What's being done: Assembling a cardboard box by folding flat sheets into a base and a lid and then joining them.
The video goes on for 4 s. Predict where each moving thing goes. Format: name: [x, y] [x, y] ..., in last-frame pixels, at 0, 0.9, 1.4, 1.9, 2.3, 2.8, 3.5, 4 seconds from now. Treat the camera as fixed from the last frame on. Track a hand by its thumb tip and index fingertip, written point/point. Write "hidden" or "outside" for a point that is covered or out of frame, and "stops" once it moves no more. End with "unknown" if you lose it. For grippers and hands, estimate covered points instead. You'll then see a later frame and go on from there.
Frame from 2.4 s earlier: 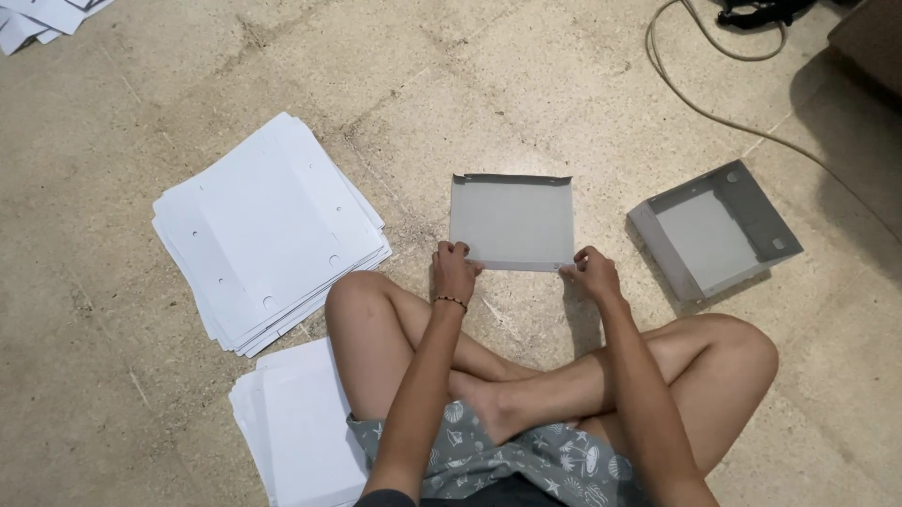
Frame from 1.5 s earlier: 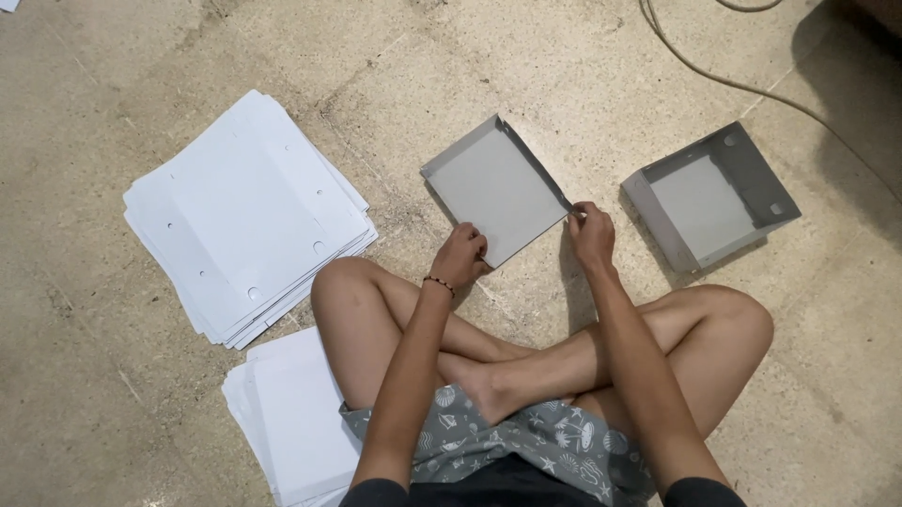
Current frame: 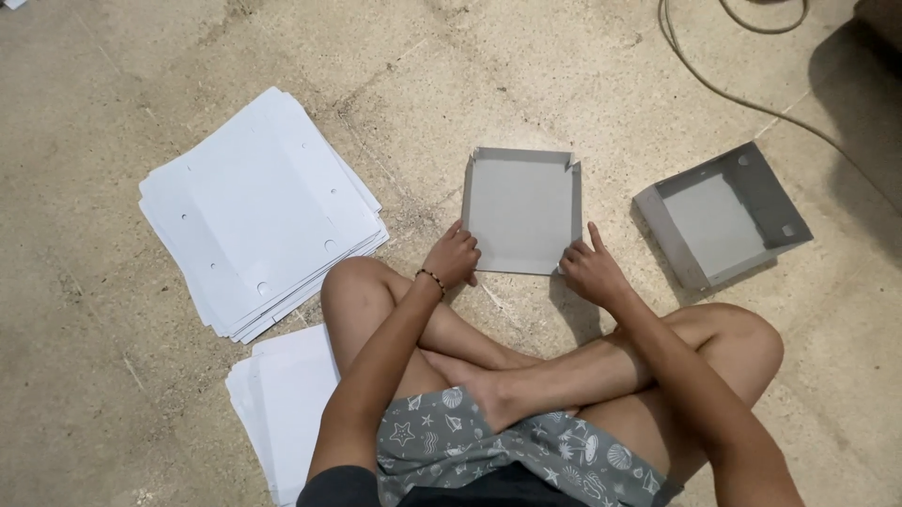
shallow cardboard box lid: [521, 211] [521, 217] [525, 217] [523, 216] [524, 220] [524, 224] [525, 229] [505, 212]
left hand: [475, 285]/[471, 255] [483, 263]/[483, 259] [507, 266]/[485, 262] [508, 262]/[484, 256] [488, 262]/[468, 248] [492, 257]/[471, 267] [475, 268]/[463, 256] [526, 269]/[506, 237]
right hand: [567, 273]/[567, 264] [557, 263]/[559, 260] [527, 270]/[560, 261] [556, 270]/[579, 247] [549, 271]/[581, 255] [555, 267]/[577, 269] [589, 258]/[593, 271] [526, 279]/[533, 294]

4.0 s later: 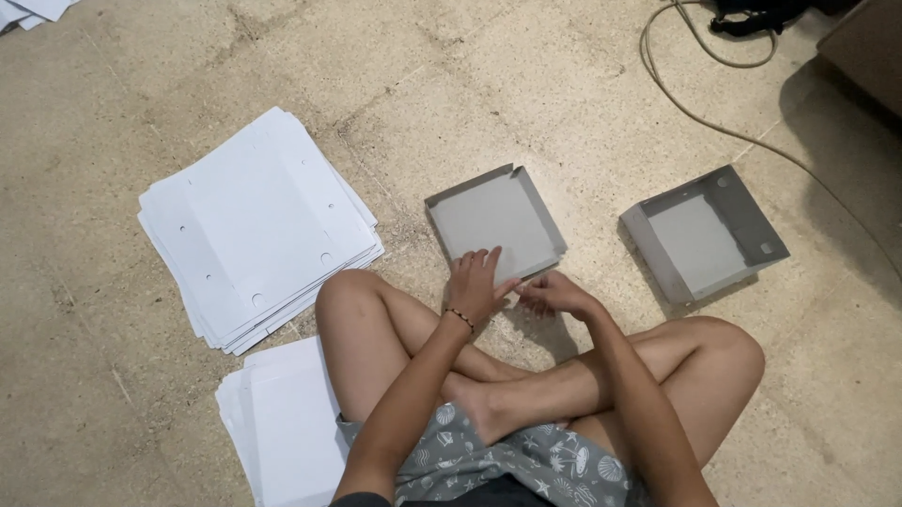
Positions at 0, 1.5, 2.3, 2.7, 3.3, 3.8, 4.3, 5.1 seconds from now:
left hand: [517, 280]/[497, 249] [481, 297]/[473, 273] [475, 286]/[474, 281] [507, 285]/[474, 276] [490, 284]/[491, 273] [532, 280]/[524, 261] [539, 265]/[536, 246] [531, 258]/[529, 247]
right hand: [517, 289]/[524, 304] [566, 276]/[561, 264] [544, 280]/[547, 275] [523, 287]/[548, 269] [537, 280]/[562, 274] [550, 262]/[547, 266] [543, 254]/[543, 256] [539, 260]/[528, 256]

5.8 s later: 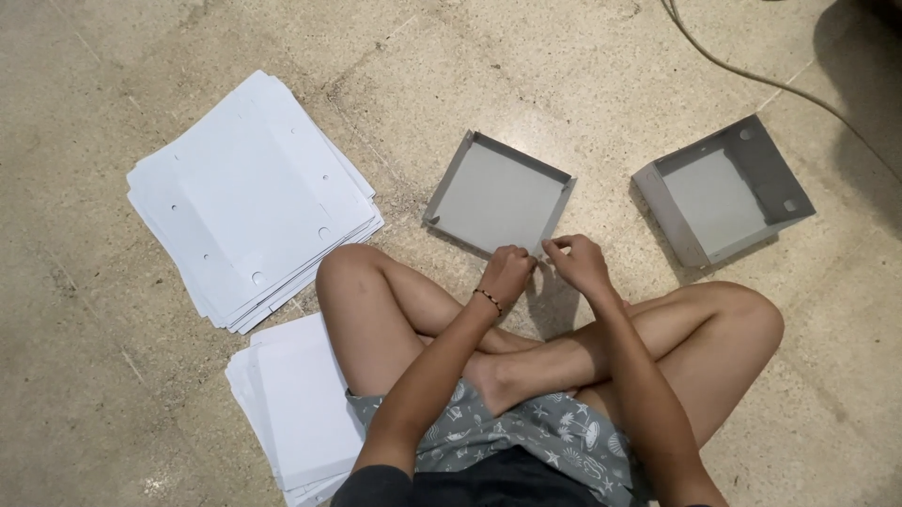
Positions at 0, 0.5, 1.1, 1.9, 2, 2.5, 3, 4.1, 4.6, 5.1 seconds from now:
shallow cardboard box lid: [499, 197] [539, 228] [513, 229] [490, 257] [493, 256] [496, 254] [492, 254] [491, 252] [493, 174] [486, 192]
left hand: [528, 271]/[528, 269] [470, 233]/[473, 199] [537, 293]/[530, 273] [537, 196]/[546, 197] [543, 203]/[543, 188] [535, 215]/[534, 206] [537, 218]/[540, 213] [537, 218]/[538, 211] [532, 232]/[531, 234] [475, 239]/[463, 227]
right hand: [545, 241]/[552, 245] [589, 228]/[593, 222] [572, 211]/[581, 204] [554, 223]/[555, 215] [556, 220]/[558, 212] [556, 218]/[558, 214] [549, 219]/[552, 215] [541, 231]/[544, 207] [576, 221]/[558, 224] [559, 248]/[550, 217]

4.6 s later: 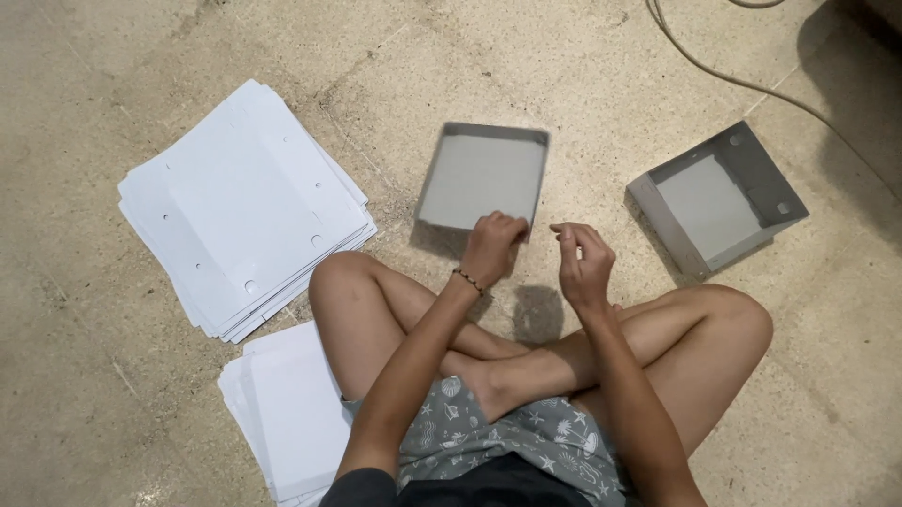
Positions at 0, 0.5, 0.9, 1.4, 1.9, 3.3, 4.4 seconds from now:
shallow cardboard box lid: [483, 180] [477, 198] [485, 226] [488, 249] [491, 254] [490, 259] [479, 216]
left hand: [524, 237]/[523, 239] [467, 245]/[456, 233] [516, 279]/[506, 250] [556, 234]/[537, 190] [536, 201]/[547, 198] [539, 221]/[540, 210] [506, 274]/[507, 245]
right hand: [565, 227]/[548, 229] [550, 253]/[541, 222] [549, 238]/[552, 228] [559, 222]/[557, 205] [556, 221]/[557, 207] [549, 220]/[550, 217] [538, 248]/[548, 246]

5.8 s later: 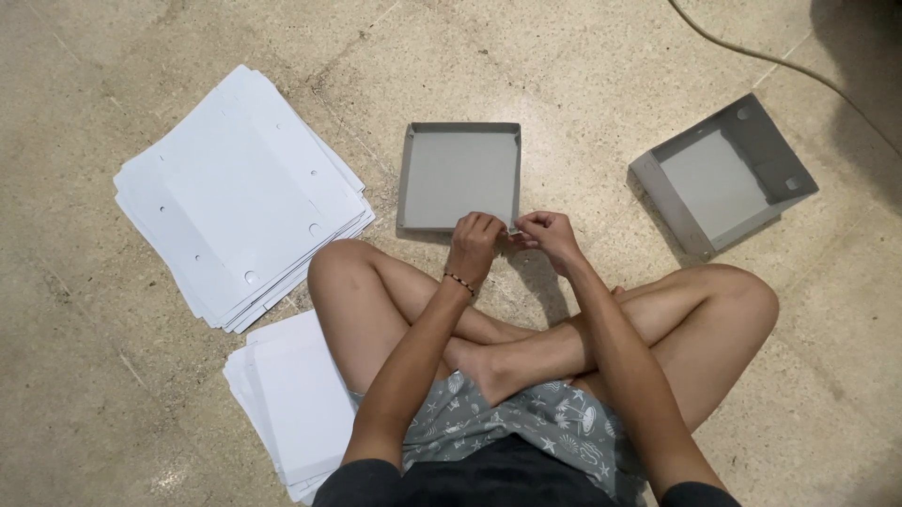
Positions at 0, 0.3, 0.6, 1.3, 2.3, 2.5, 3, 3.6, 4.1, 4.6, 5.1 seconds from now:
shallow cardboard box lid: [459, 177] [463, 172] [462, 170] [464, 168] [464, 169] [465, 168] [463, 167] [461, 166] [458, 165] [459, 160] [463, 151]
deep cardboard box base with holes: [722, 176] [722, 176] [722, 176] [722, 176] [722, 176] [722, 176] [722, 176] [722, 176] [722, 176] [722, 176] [642, 188]
left hand: [505, 234]/[501, 230] [511, 227]/[499, 209] [511, 224]/[511, 212] [508, 220]/[511, 211] [511, 219]/[511, 209] [513, 221]/[512, 211] [513, 221]/[511, 212] [514, 221]/[511, 213] [512, 214]/[510, 207] [485, 234]/[488, 227] [475, 223]/[477, 225]
right hand: [515, 221]/[516, 224] [523, 219]/[522, 222] [519, 215]/[517, 218] [522, 215]/[514, 213] [516, 218]/[516, 215] [515, 217]/[516, 216] [517, 219]/[519, 222] [515, 217]/[515, 220] [524, 214]/[511, 215] [600, 201]/[615, 185] [582, 219]/[576, 203]

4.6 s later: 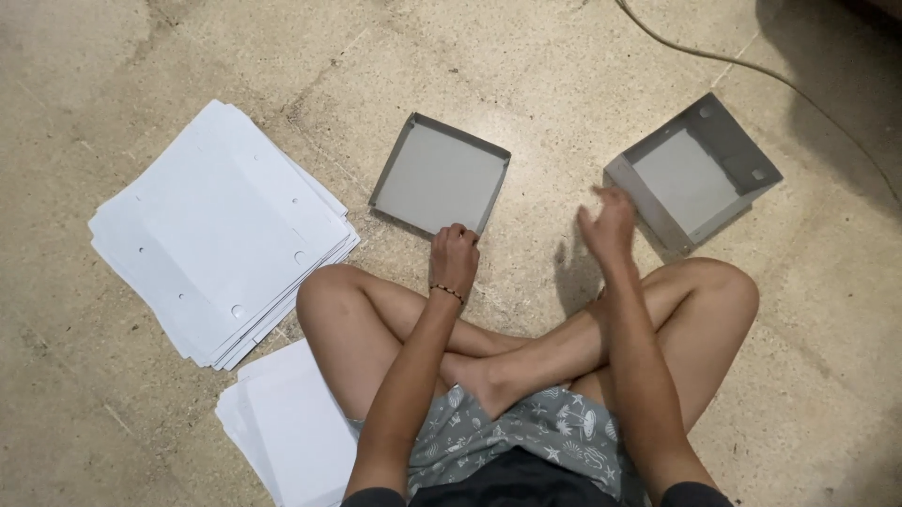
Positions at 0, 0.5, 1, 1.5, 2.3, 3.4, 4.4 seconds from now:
shallow cardboard box lid: [440, 177] [443, 168] [383, 148] [446, 156] [492, 199] stops
deep cardboard box base with holes: [692, 175] [619, 191] [552, 175] [500, 238] [491, 221] hidden hidden
left hand: [471, 248]/[473, 240] [460, 239]/[463, 239] [368, 214]/[361, 203] [393, 243]/[392, 227] [449, 264]/[437, 246] [464, 267]/[444, 258] [457, 259]/[438, 250]
right hand: [580, 207]/[593, 191] [565, 226]/[557, 210] [541, 238]/[540, 238] [527, 250]/[528, 219] [562, 229]/[570, 205] [558, 230]/[573, 210] [553, 231]/[565, 233]

